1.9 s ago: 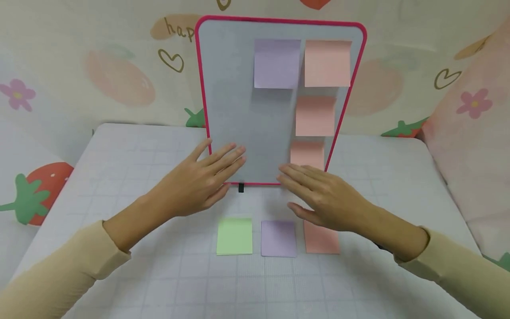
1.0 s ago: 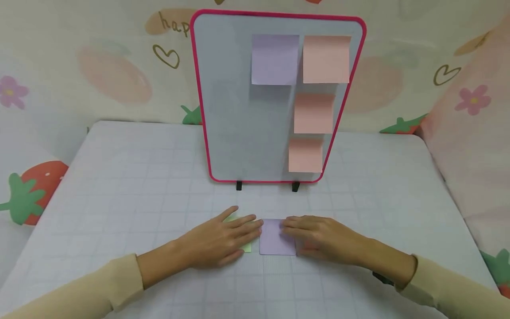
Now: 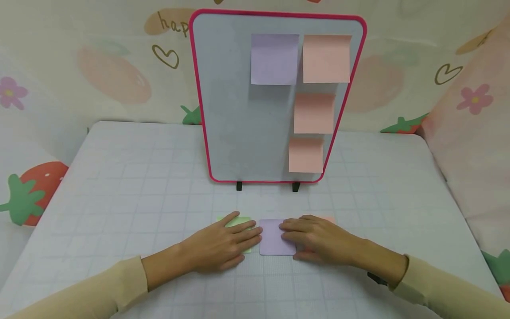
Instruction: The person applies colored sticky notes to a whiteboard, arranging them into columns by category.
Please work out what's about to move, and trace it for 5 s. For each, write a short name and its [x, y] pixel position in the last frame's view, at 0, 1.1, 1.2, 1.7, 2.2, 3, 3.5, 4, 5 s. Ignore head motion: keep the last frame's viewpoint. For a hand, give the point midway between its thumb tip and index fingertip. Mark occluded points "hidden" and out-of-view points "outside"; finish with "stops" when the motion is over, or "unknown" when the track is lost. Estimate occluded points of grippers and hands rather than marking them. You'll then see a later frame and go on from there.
purple sticky note: [276, 237] [276, 237] [276, 237] [275, 236] [276, 234] [276, 231] [276, 231] [276, 229] [278, 217]
right hand: [283, 241] [283, 239] [282, 239] [282, 234] [283, 232] [283, 232] [285, 230] [287, 229] [288, 211]

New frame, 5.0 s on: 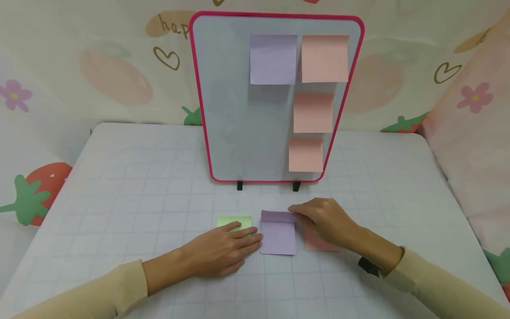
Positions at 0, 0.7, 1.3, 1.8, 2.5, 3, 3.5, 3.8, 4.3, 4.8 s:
purple sticky note: [278, 216] [279, 209] [270, 183] [260, 146] [267, 115] stops
right hand: [288, 211] [289, 204] [282, 180] [273, 150] [278, 122] stops

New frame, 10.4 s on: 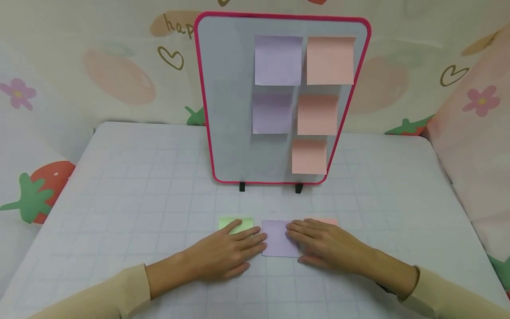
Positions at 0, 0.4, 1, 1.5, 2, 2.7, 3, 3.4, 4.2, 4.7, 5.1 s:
purple sticky note: [279, 238] [279, 238] [279, 238] [278, 238] [278, 234] [279, 225] [274, 211] [269, 189] [267, 155] stops
right hand: [288, 241] [287, 241] [284, 241] [285, 240] [289, 236] [291, 221] [287, 208] [281, 189] [278, 160] stops

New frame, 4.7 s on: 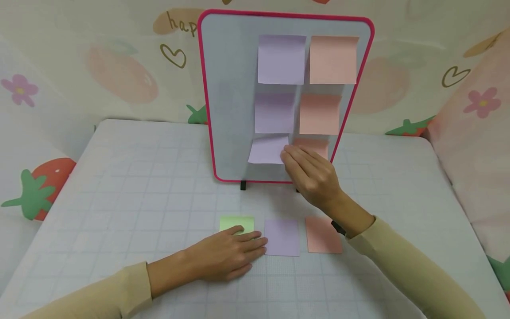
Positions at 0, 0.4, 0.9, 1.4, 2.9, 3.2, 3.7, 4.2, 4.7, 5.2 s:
right hand: [279, 156] [278, 157] [278, 159] [277, 159] [279, 162] [279, 162] [277, 162] [260, 166] [262, 160] [276, 160]

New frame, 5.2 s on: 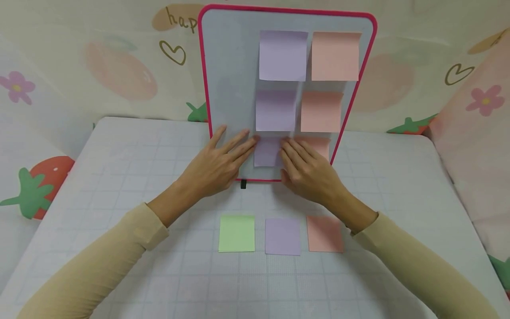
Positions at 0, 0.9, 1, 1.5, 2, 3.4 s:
left hand: [243, 158] [243, 158] [243, 158] [242, 158] [232, 175] [214, 238]
right hand: [277, 159] [276, 159] [278, 159] [278, 160] [269, 179] [244, 237]

